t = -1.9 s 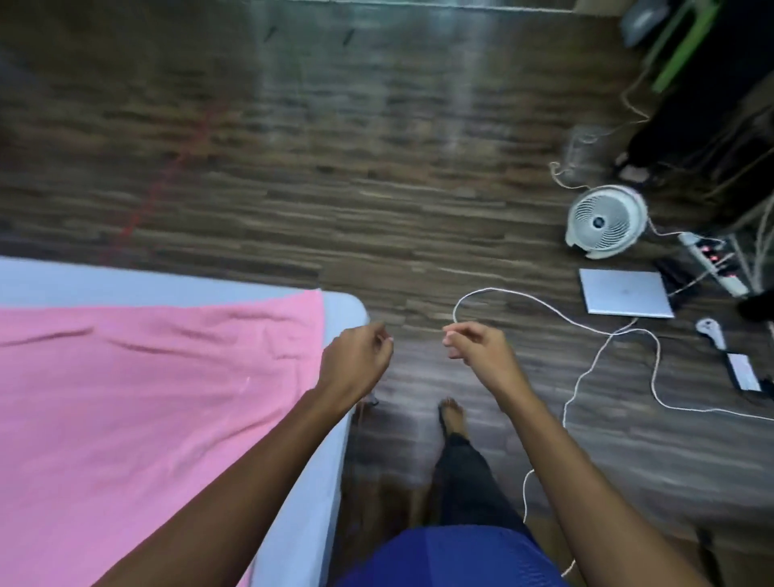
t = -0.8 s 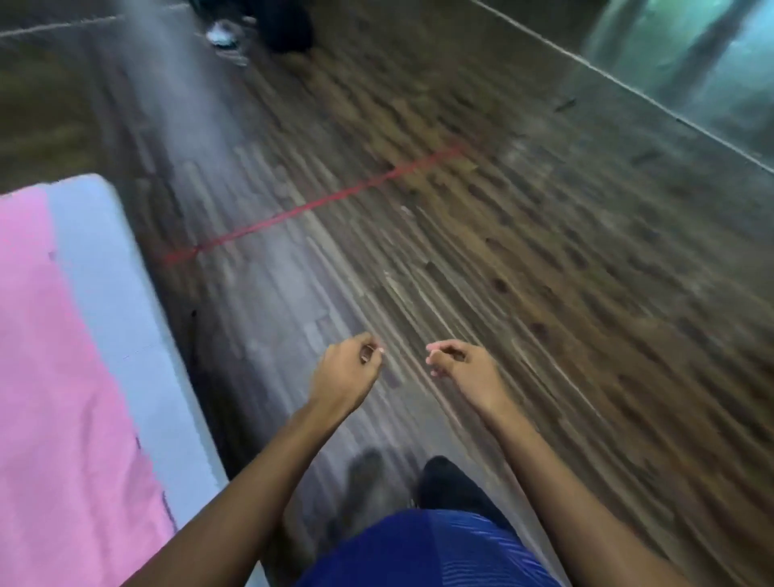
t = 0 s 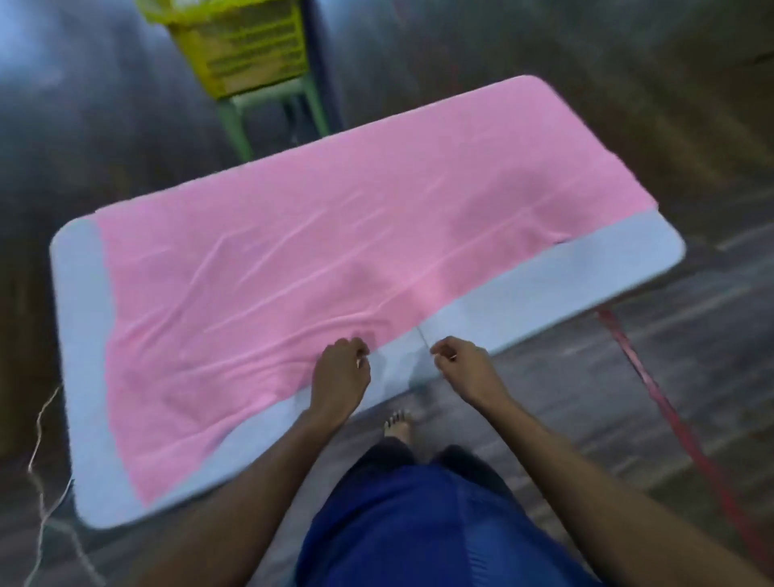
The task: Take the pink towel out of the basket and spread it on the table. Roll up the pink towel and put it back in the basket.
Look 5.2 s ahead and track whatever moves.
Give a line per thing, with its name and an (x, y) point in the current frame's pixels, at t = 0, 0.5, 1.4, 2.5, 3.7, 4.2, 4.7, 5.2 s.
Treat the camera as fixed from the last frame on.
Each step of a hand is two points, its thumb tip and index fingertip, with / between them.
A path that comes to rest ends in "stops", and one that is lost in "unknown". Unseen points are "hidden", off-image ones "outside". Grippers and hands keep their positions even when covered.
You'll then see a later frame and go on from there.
pink towel: (357, 248) (371, 226) (373, 231) (311, 282) (339, 275) (374, 264) (386, 266) (405, 268)
left hand: (358, 358)/(363, 353) (321, 387)/(324, 371) (318, 371)/(323, 362) (239, 430)/(241, 425) (253, 460)/(255, 453) (265, 464)/(267, 458) (266, 467)/(267, 462) (324, 431)/(327, 422)
right hand: (439, 357)/(432, 354) (438, 320)/(419, 311) (415, 337)/(413, 322) (293, 427)/(278, 407) (317, 415)/(319, 413) (406, 403)/(408, 396) (446, 400)/(445, 393) (480, 370)/(473, 367)

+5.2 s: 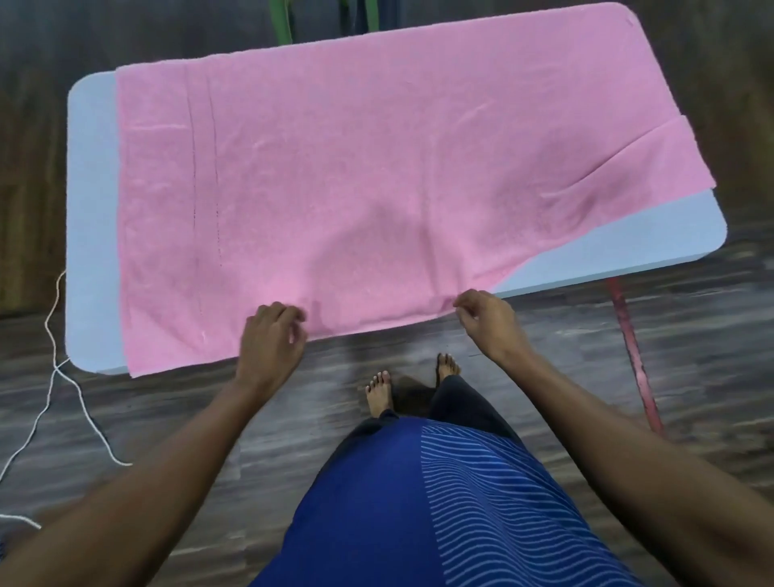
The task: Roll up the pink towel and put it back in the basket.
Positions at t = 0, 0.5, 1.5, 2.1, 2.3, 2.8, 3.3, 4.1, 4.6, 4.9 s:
pink towel: (405, 182) (386, 174) (419, 180) (443, 176) (452, 177) (465, 178) (461, 178) (286, 183) stops
left hand: (296, 331)/(300, 323) (523, 273)/(526, 263) (558, 306)/(560, 287) (604, 270)/(608, 266) (600, 278)/(608, 270) (594, 284)/(599, 278) (590, 299)/(592, 292) (366, 377)/(369, 373) (100, 408)/(114, 399) (1, 323)/(16, 317)
right hand: (462, 309)/(456, 305) (563, 264)/(552, 257) (608, 279)/(602, 269) (664, 249)/(660, 240) (690, 248)/(700, 242) (723, 262)/(726, 258) (705, 277)/(708, 269) (433, 309)/(431, 315) (176, 328)/(173, 336) (82, 269)/(87, 275)

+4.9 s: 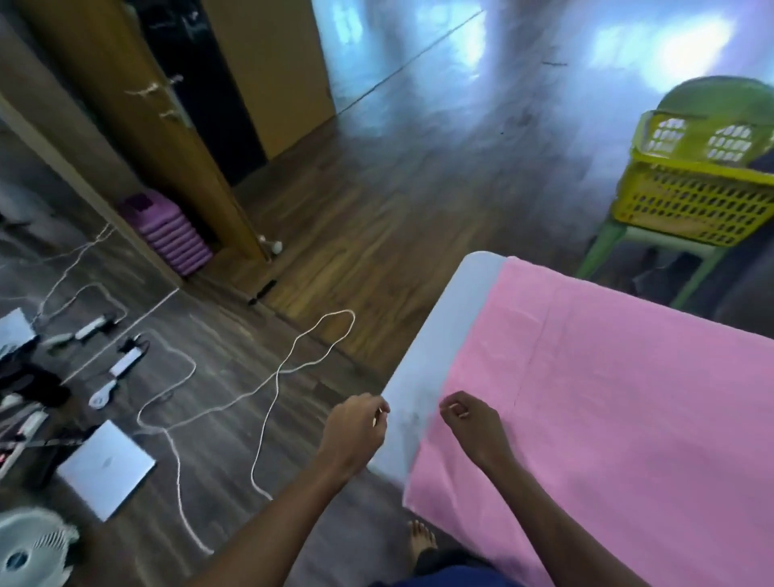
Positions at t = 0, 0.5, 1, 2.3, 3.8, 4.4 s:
pink towel: (617, 436) (617, 436) (670, 448) (668, 416) (645, 419) (644, 414)
left hand: (383, 412)/(387, 410) (410, 344)/(418, 352) (419, 422)/(432, 436) (482, 275)/(501, 291) (500, 270)/(507, 275) (501, 272)/(505, 276)
right hand: (447, 407)/(442, 409) (428, 398)/(425, 395) (412, 465)/(422, 461) (391, 446)/(412, 446) (404, 448)/(417, 453) (411, 446)/(414, 451)

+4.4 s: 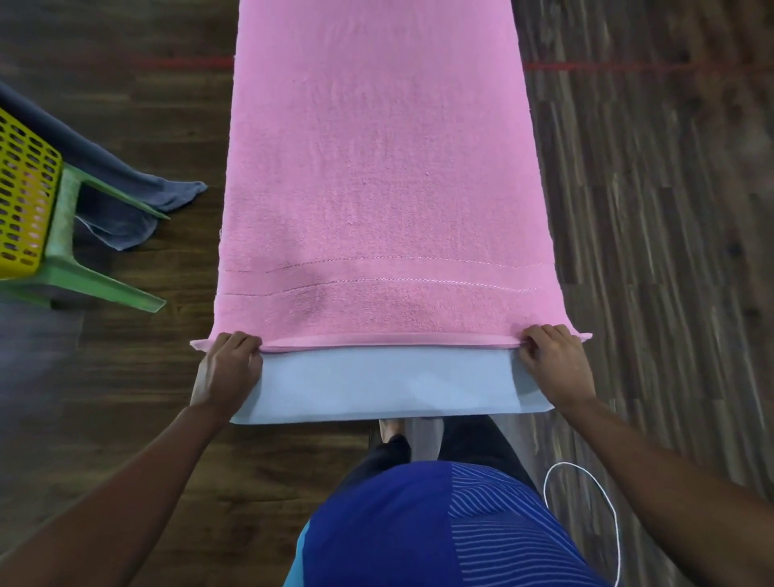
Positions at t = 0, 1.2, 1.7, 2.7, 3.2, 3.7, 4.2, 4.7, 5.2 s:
left hand: (249, 354)/(253, 347) (243, 364)/(252, 349) (243, 341)/(251, 333) (252, 346)/(258, 340) (260, 348)/(264, 348) (259, 347)/(264, 338) (262, 344)/(267, 334) (261, 343)/(270, 327) (270, 333)/(270, 337)
right hand: (530, 347)/(529, 344) (533, 357)/(528, 352) (530, 337)/(524, 330) (528, 340)/(524, 335) (518, 337)/(517, 332) (521, 344)/(513, 333) (511, 338)/(512, 334) (517, 331)/(510, 325) (507, 322)/(501, 317)

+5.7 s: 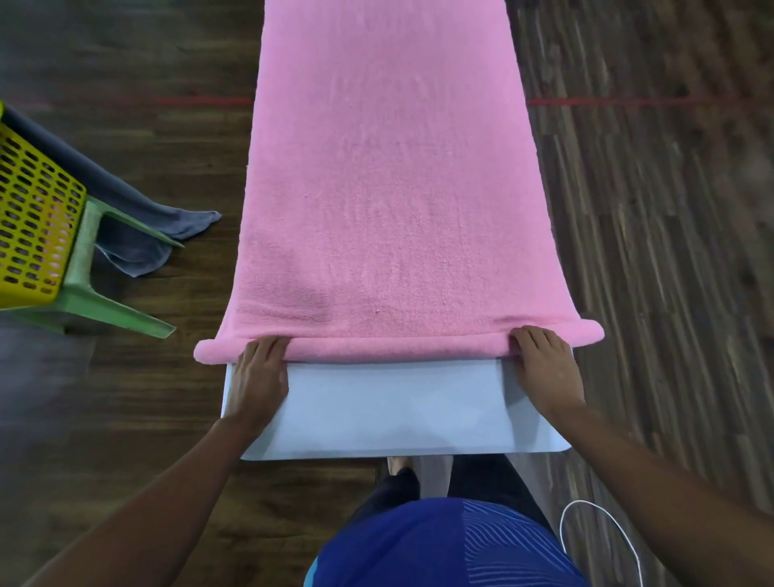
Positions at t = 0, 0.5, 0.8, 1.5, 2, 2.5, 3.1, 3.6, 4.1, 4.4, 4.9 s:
pink towel: (394, 188) (395, 187) (394, 178) (394, 175) (393, 182) (392, 176) (394, 186) (396, 197) (396, 192) (395, 209) (394, 203)
left hand: (276, 370)/(284, 344) (272, 357)/(274, 349) (273, 377)/(281, 352) (277, 369)/(284, 344) (281, 351)/(282, 356) (284, 371)/(288, 346) (288, 361)/(292, 346) (289, 352)/(288, 346) (283, 368)/(288, 345) (289, 357)/(285, 349) (285, 372)/(289, 352)
right hand: (524, 359)/(518, 341) (523, 343)/(521, 334) (522, 360)/(514, 336) (523, 359)/(513, 331) (507, 347)/(505, 339) (518, 357)/(509, 334) (519, 342)/(514, 336) (515, 345)/(518, 335) (521, 353)/(515, 333) (513, 343)/(515, 338) (506, 352)/(508, 336)

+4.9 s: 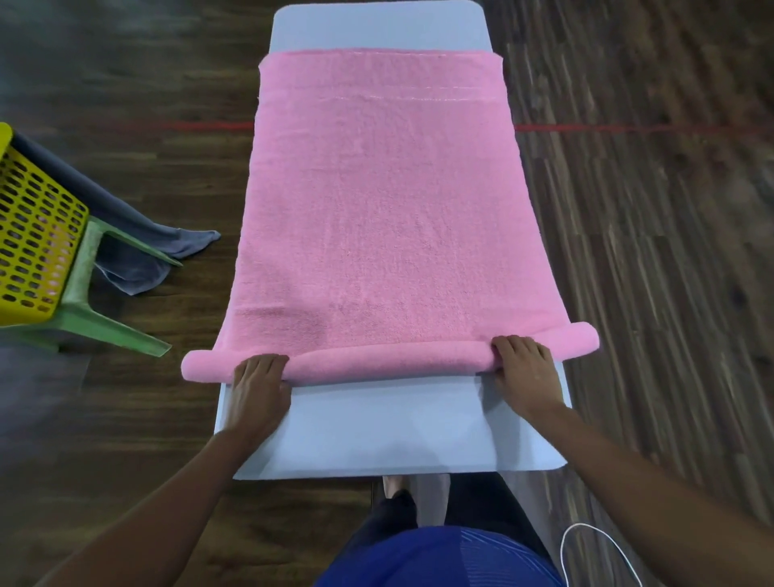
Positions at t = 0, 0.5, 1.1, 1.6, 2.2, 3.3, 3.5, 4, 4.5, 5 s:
pink towel: (387, 224) (390, 224) (392, 239) (391, 238) (391, 247) (392, 268) (392, 263) (392, 274) (393, 272) (393, 281)
left hand: (278, 389)/(284, 370) (281, 367)/(286, 351) (283, 364)/(280, 352) (282, 375)/(283, 361) (279, 389)/(280, 355) (282, 366)/(277, 363) (276, 355)/(275, 341) (285, 373)/(281, 361) (277, 382)/(278, 347) (276, 345)/(270, 328)
right hand: (498, 369)/(499, 353) (509, 355)/(502, 344) (504, 347)/(506, 339) (495, 364)/(501, 345) (509, 379)/(501, 346) (496, 355)/(495, 345) (504, 348)/(498, 333) (495, 354)/(494, 337) (490, 373)/(489, 335) (496, 330)/(501, 321)

